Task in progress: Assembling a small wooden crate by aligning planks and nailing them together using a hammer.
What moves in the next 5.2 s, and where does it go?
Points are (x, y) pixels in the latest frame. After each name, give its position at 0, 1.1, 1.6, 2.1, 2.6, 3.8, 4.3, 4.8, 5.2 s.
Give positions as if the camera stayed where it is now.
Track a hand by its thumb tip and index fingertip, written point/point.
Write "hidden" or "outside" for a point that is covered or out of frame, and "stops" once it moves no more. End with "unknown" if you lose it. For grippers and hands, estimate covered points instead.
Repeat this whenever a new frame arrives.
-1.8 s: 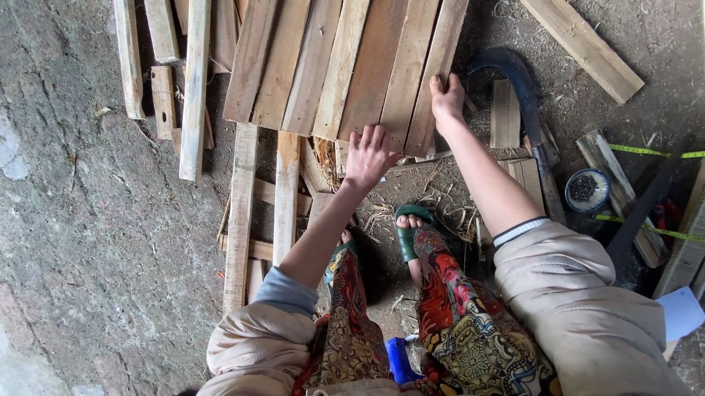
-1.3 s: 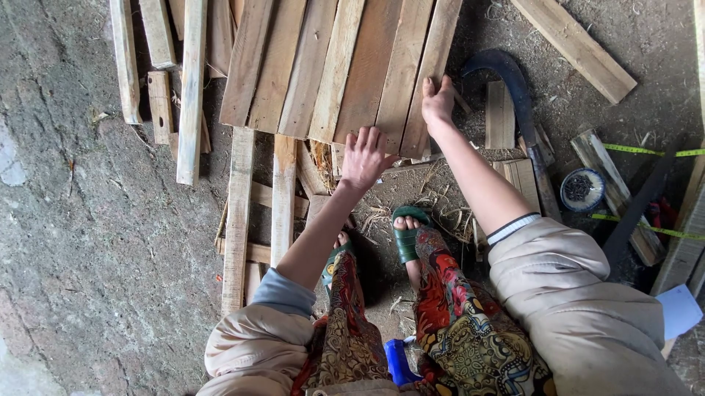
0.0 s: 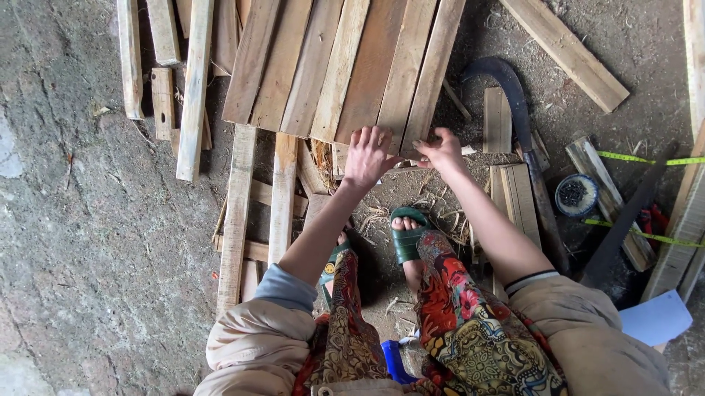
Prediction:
claw hammer: hidden hidden hidden hidden hidden (514, 280) (515, 270) (445, 177) (429, 167)
left hand: (400, 160)/(388, 133) (391, 163)/(392, 141) (389, 153)/(387, 158) (387, 147)/(386, 154) (391, 149)/(386, 153) stops
right hand: (417, 141)/(433, 132) (411, 140)/(425, 127) (411, 140)/(426, 131) (409, 141)/(425, 128) (409, 142)/(424, 130) (513, 295)/(525, 287) (507, 271)/(516, 267) (437, 185)/(441, 186) (423, 171)/(431, 174)

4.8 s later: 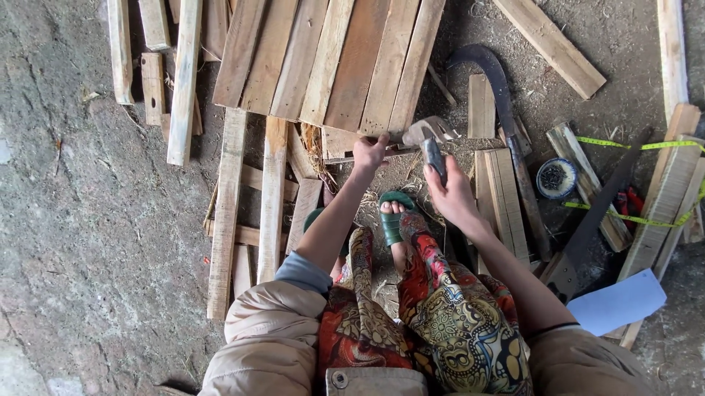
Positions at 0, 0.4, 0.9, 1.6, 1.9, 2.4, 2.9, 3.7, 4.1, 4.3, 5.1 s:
claw hammer: (435, 163) (420, 153) (418, 154) (415, 153) (418, 152) (418, 150) (416, 149) (412, 151) (424, 147) (413, 150) (417, 151)
left hand: (384, 135)/(381, 142) (385, 135)/(381, 143) (383, 135)/(379, 140) (386, 137)/(384, 148) (387, 136)/(385, 146) (387, 136)/(384, 147) (385, 132)/(392, 147) stops
right hand: (427, 170)/(431, 172) (414, 157)/(422, 160) (409, 159)/(420, 158) (404, 158)/(416, 157) (410, 157)/(419, 158) (406, 156)/(419, 159) (406, 156)/(419, 157) (402, 153)/(413, 156) (416, 151)/(423, 153) (403, 159)/(414, 156) (408, 159)/(418, 160)

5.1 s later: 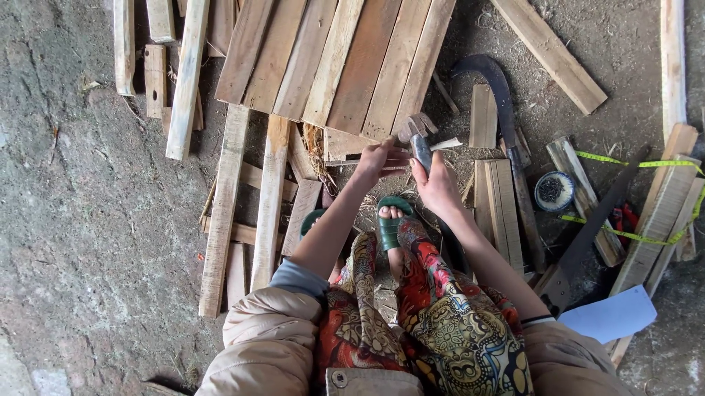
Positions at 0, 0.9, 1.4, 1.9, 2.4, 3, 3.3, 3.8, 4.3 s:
claw hammer: (423, 154) (425, 155) (424, 156) (429, 152) (420, 152) (429, 162) (455, 143) (458, 145) (464, 225)
left hand: (390, 135)/(399, 148) (382, 132)/(381, 145) (393, 141)/(392, 146) (395, 139)/(401, 148) (402, 143)/(404, 153) (394, 146)/(397, 158) (393, 142)/(398, 154) (404, 145)/(405, 155) (396, 143)/(393, 150)
right hand: (413, 162)/(424, 163) (414, 162)/(425, 163) (413, 164)/(425, 164) (420, 157)/(429, 161) (413, 157)/(423, 160) (418, 168)/(428, 168) (436, 144)/(439, 142) (443, 156)/(450, 161) (458, 228)/(468, 224)

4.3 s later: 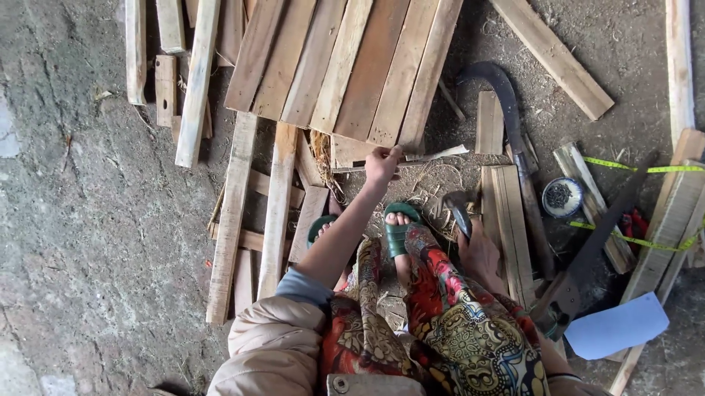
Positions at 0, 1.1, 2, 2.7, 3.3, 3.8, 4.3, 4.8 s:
claw hammer: (465, 227) (404, 150) (419, 143) (436, 157) (454, 149) (460, 148) stops
left hand: (396, 146)/(393, 153) (377, 139)/(377, 148) (375, 139)/(374, 149) (394, 145)/(396, 155) (389, 154)/(391, 150) (378, 144)/(379, 147) (377, 137)/(378, 145) (377, 136)/(380, 144)
right hand: (459, 230)/(469, 226) (397, 158)/(407, 156) (409, 150)/(413, 153) (429, 165)/(433, 170) (449, 157)/(454, 157) (420, 120)/(438, 113) (410, 122)/(425, 114) (411, 124)/(425, 114)

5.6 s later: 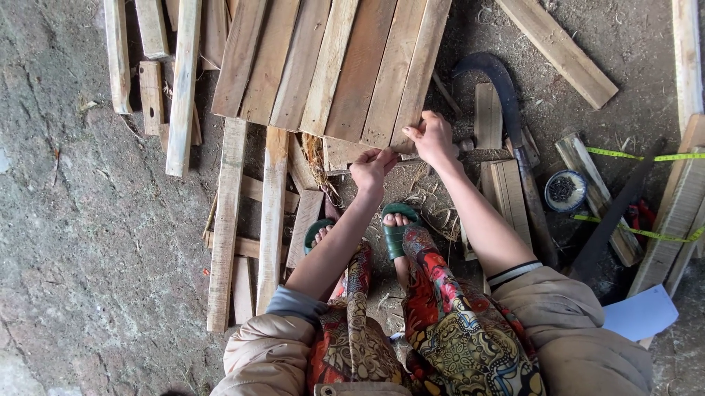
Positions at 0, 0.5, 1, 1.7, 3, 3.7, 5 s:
claw hammer: (466, 152) (466, 152) (466, 152) (462, 185) (433, 170) (429, 167) (427, 177)
right hand: (404, 131)/(417, 125) (403, 132)/(418, 121) (403, 133)/(416, 126) (459, 206)/(475, 204) (426, 184)/(430, 189) (426, 179)/(435, 177) (420, 189)/(427, 198)

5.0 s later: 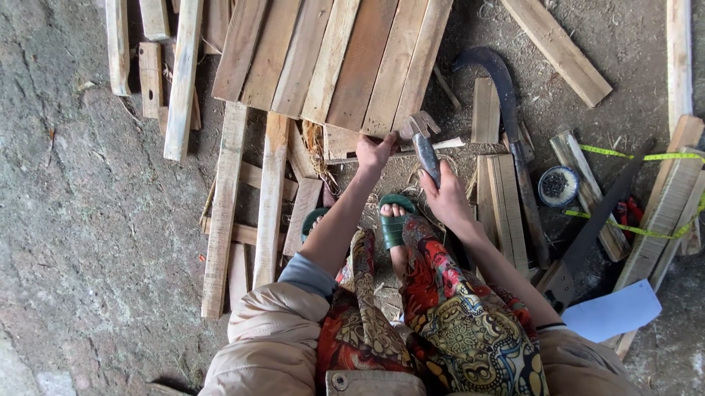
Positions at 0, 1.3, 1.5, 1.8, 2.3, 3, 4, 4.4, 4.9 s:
claw hammer: (428, 158) (424, 157) (423, 156) (421, 154) (421, 157) (437, 154) (468, 204) (472, 213) (436, 144)
left hand: (392, 132)/(380, 136) (393, 134)/(390, 145) stops
right hand: (421, 170)/(428, 179) (415, 171)/(425, 172) (413, 171)/(424, 167) (411, 171)/(424, 163) (412, 170)/(425, 166) (426, 167)/(435, 168) (460, 213)/(472, 210) (468, 221)/(479, 213) (429, 160)/(434, 161)

